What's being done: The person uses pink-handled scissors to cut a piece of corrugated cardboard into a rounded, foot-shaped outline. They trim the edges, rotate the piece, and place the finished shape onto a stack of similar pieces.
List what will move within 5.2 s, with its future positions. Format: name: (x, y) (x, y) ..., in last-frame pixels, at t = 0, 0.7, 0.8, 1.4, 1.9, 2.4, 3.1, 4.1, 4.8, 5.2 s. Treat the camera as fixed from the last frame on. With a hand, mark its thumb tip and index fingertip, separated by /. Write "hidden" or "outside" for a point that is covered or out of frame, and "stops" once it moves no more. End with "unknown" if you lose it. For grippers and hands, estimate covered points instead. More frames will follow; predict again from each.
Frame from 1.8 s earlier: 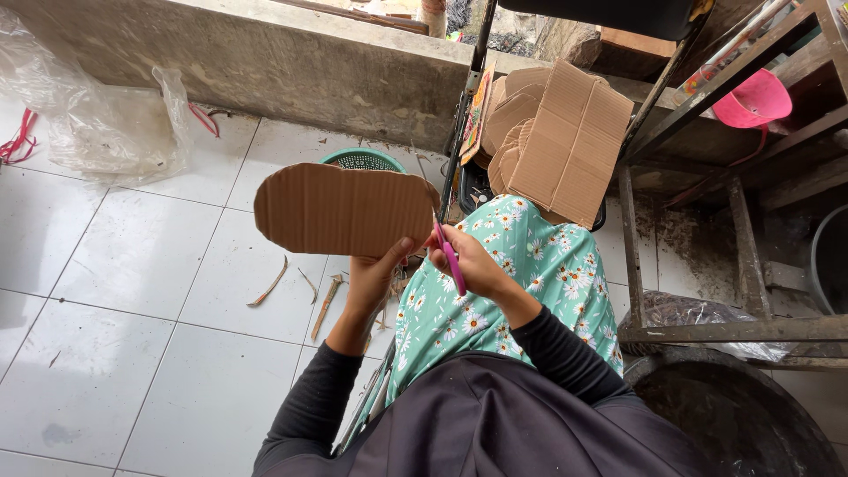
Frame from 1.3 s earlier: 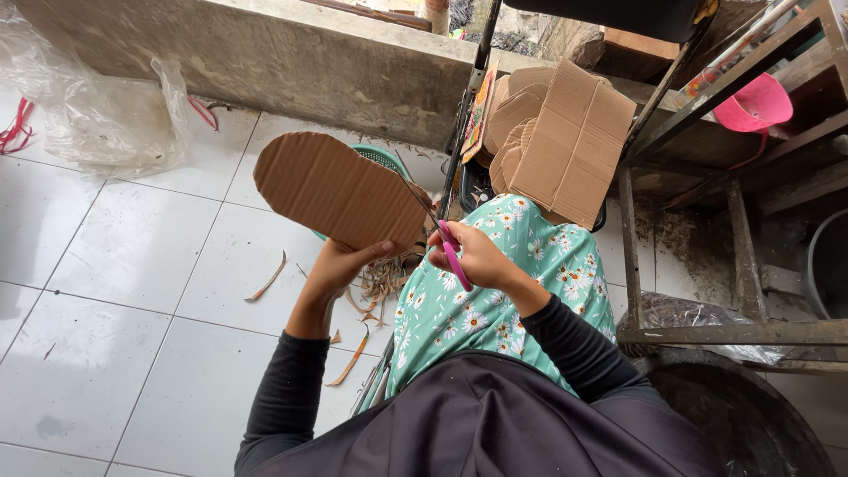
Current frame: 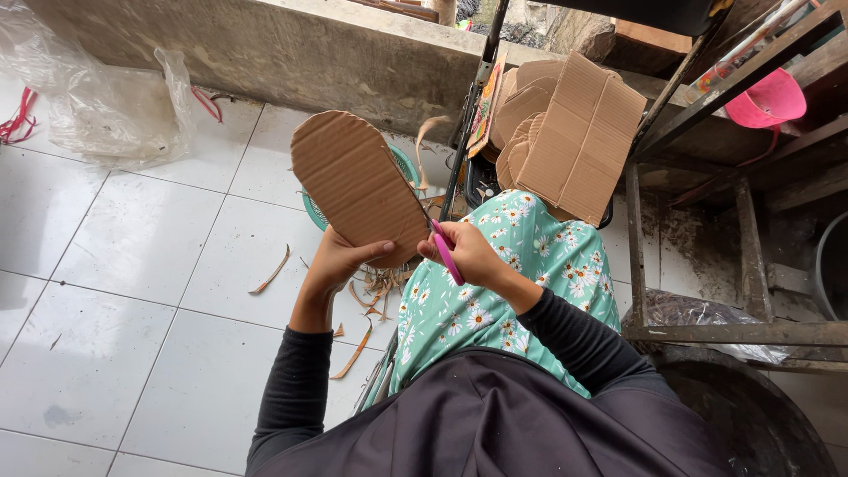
pink-handled scissors: (436, 232) (438, 204) (443, 206) (444, 224) (411, 225) (414, 226) (420, 224) (432, 224) (435, 210) (429, 198)
foot-shaped cardboard piece: (360, 188) (361, 192) (356, 192) (332, 172) (350, 191) (349, 188) (356, 190) (374, 197) (376, 199) (374, 205)
left hand: (390, 247)/(386, 217) (387, 246)/(386, 219) (382, 243)/(381, 218) (335, 205)/(336, 187) (321, 209)/(344, 210) (322, 208)/(344, 216) (328, 208)/(351, 210) (348, 214)/(365, 225) (348, 213)/(357, 227) (346, 217)/(354, 232)
right hand: (418, 249)/(429, 250) (440, 219)/(429, 237) (443, 216)/(425, 230) (422, 238)/(436, 233) (397, 263)/(422, 237) (411, 247)/(427, 255) (402, 266)/(431, 245) (416, 239)/(430, 249) (417, 223)/(436, 235) (418, 214)/(425, 219)

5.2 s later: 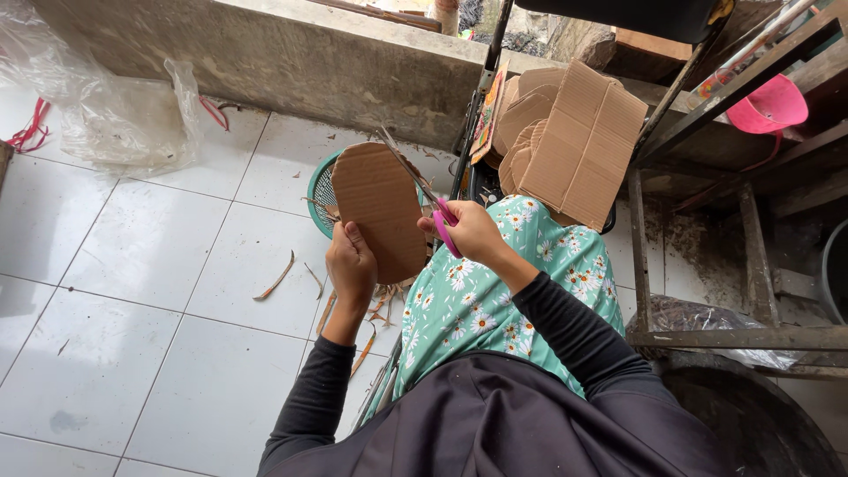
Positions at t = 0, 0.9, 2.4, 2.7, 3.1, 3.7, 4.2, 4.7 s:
pink-handled scissors: (435, 204) (485, 180) (749, 304) (697, 294) (618, 304) (561, 272) (573, 266) (576, 267)
foot-shaped cardboard piece: (380, 211) (396, 180) (598, 128) (592, 95) stops
creased cardboard sheet: (583, 146) (583, 146) (709, 193) (649, 194) (560, 91) (592, 128) (625, 128) (626, 125)
left hand: (352, 222)/(360, 237) (368, 195)/(377, 200) (568, 143)/(540, 123) (561, 188)/(561, 178) (470, 157)/(468, 149) (543, 210)/(533, 199) (549, 214)/(541, 206) (554, 215)/(547, 208)
right hand: (423, 220)/(430, 225) (480, 195)/(483, 199) (706, 307)/(708, 287) (665, 298)/(664, 291) (604, 312)/(578, 301) (567, 297)/(533, 289) (587, 296)/(542, 284) (586, 297)/(544, 283)

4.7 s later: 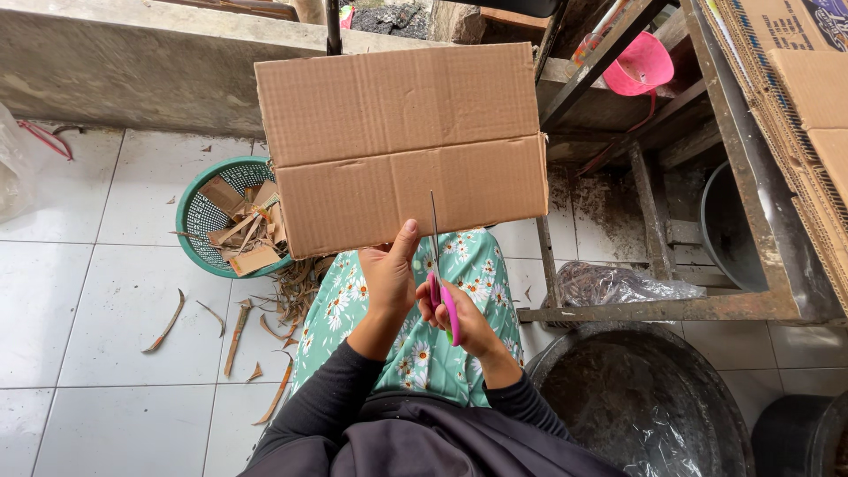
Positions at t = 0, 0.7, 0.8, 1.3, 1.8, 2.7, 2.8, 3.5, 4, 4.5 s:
pink-handled scissors: (439, 276) (444, 272) (446, 272) (444, 266) (445, 258) (458, 269) (458, 268) (445, 260) (461, 310) (475, 274)
creased cardboard sheet: (401, 148) (404, 152) (408, 155) (406, 153) (417, 154) (448, 193) (443, 181) (436, 182) (392, 136) (463, 203)
left hand: (408, 226)/(404, 217) (416, 231)/(411, 228) (422, 236)/(416, 233) (418, 239)/(413, 232) (419, 247)/(417, 240) (428, 279)/(431, 273) (429, 277)/(431, 273) (416, 264)/(420, 264) (383, 234)/(378, 218) (428, 296)/(430, 283)
right hand: (444, 310)/(416, 294) (436, 296)/(420, 294) (449, 296)/(422, 288) (437, 289)/(420, 289) (430, 280)/(426, 291) (436, 287)/(430, 282) (441, 289)/(431, 287) (426, 283)/(416, 285) (486, 337)/(431, 347) (487, 311)/(447, 298)

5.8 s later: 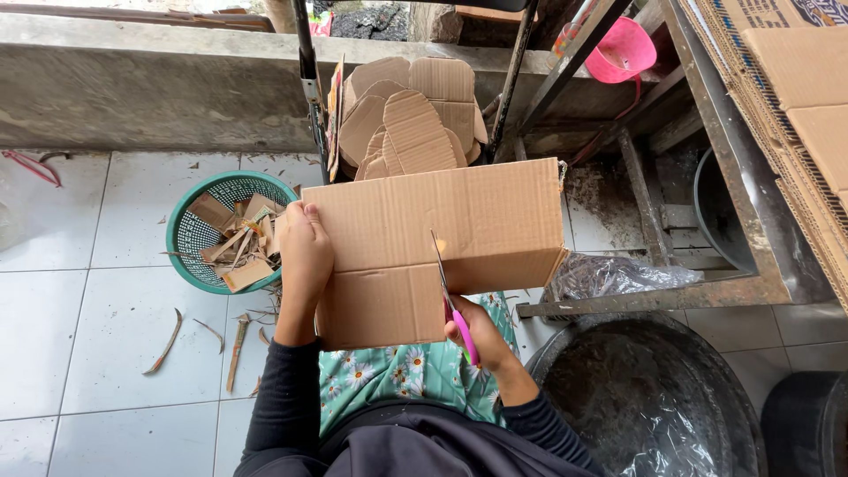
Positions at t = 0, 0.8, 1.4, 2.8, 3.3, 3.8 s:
pink-handled scissors: (450, 305) (454, 291) (450, 284) (383, 234) (363, 236) (332, 249)
creased cardboard sheet: (431, 249) (423, 245) (424, 251) (325, 266) (280, 265) (239, 264)
left hand: (309, 203)/(309, 203) (286, 212)/(284, 204) (292, 215)/(289, 209) (271, 260)/(266, 250) (213, 253)/(222, 246) (154, 254)/(174, 258)
right hand: (444, 325)/(430, 305) (439, 311)/(428, 296) (440, 310)/(435, 298) (379, 239)/(386, 264) (353, 245)/(354, 253) (320, 275)/(333, 269)

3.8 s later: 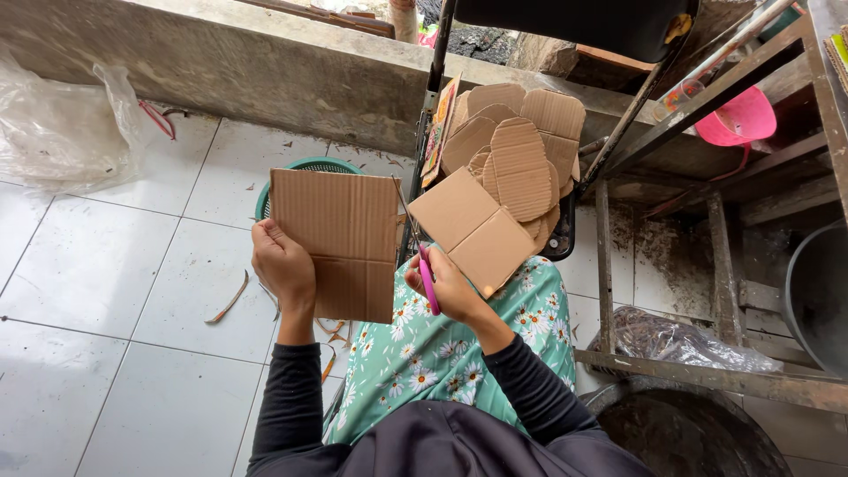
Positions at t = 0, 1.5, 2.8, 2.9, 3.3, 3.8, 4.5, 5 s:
pink-handled scissors: (420, 250) (396, 247) (403, 230) (404, 226) (405, 219) (400, 220) (393, 215) (398, 214)
creased cardboard sheet: (335, 245) (288, 237) (295, 182) (301, 186) (302, 187) (281, 172) (305, 203) (316, 214)
left hand: (271, 219)/(282, 226) (241, 174)/(245, 180) (324, 237)/(309, 222) (328, 241)/(310, 225) (335, 247)/(319, 233) (299, 241)/(292, 220) (243, 230)/(263, 240) (249, 226)/(263, 239)
right hand: (406, 273)/(414, 270) (385, 263)/(393, 265) (391, 243)/(390, 248) (391, 241)/(394, 251) (395, 234)/(396, 247) (391, 236)/(392, 244) (384, 233)/(385, 234) (391, 229)/(392, 240)

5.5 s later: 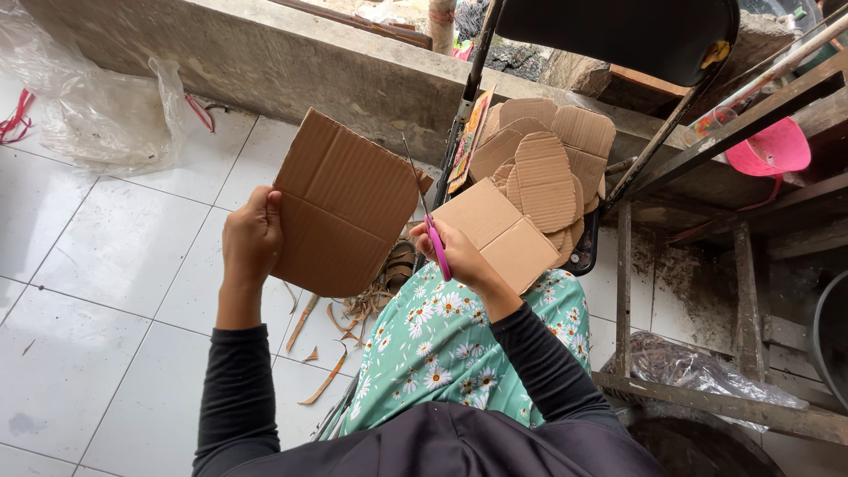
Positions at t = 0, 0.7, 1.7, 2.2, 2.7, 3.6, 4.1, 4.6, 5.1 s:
pink-handled scissors: (428, 219) (423, 217) (422, 245) (412, 243) (424, 239) (396, 256) (410, 267) (423, 272) (432, 271)
creased cardboard sheet: (342, 205) (308, 227) (313, 207) (315, 213) (327, 217) (278, 204) (306, 170) (334, 187) (348, 197)
left hand: (274, 190)/(276, 202) (266, 186)/(266, 193) (368, 240)/(372, 237) (368, 257)/(367, 248) (377, 265)/(378, 253) (375, 254)/(366, 238) (377, 243)/(375, 234) (390, 263)/(390, 255) (396, 276)/(396, 265)
right hand: (420, 235)/(417, 241) (411, 233)/(408, 239) (412, 256)/(401, 258) (406, 257)/(398, 262) (411, 251)/(411, 264) (388, 273)/(389, 283) (395, 287)/(390, 278) (406, 287)/(407, 277) (416, 281)/(410, 274)

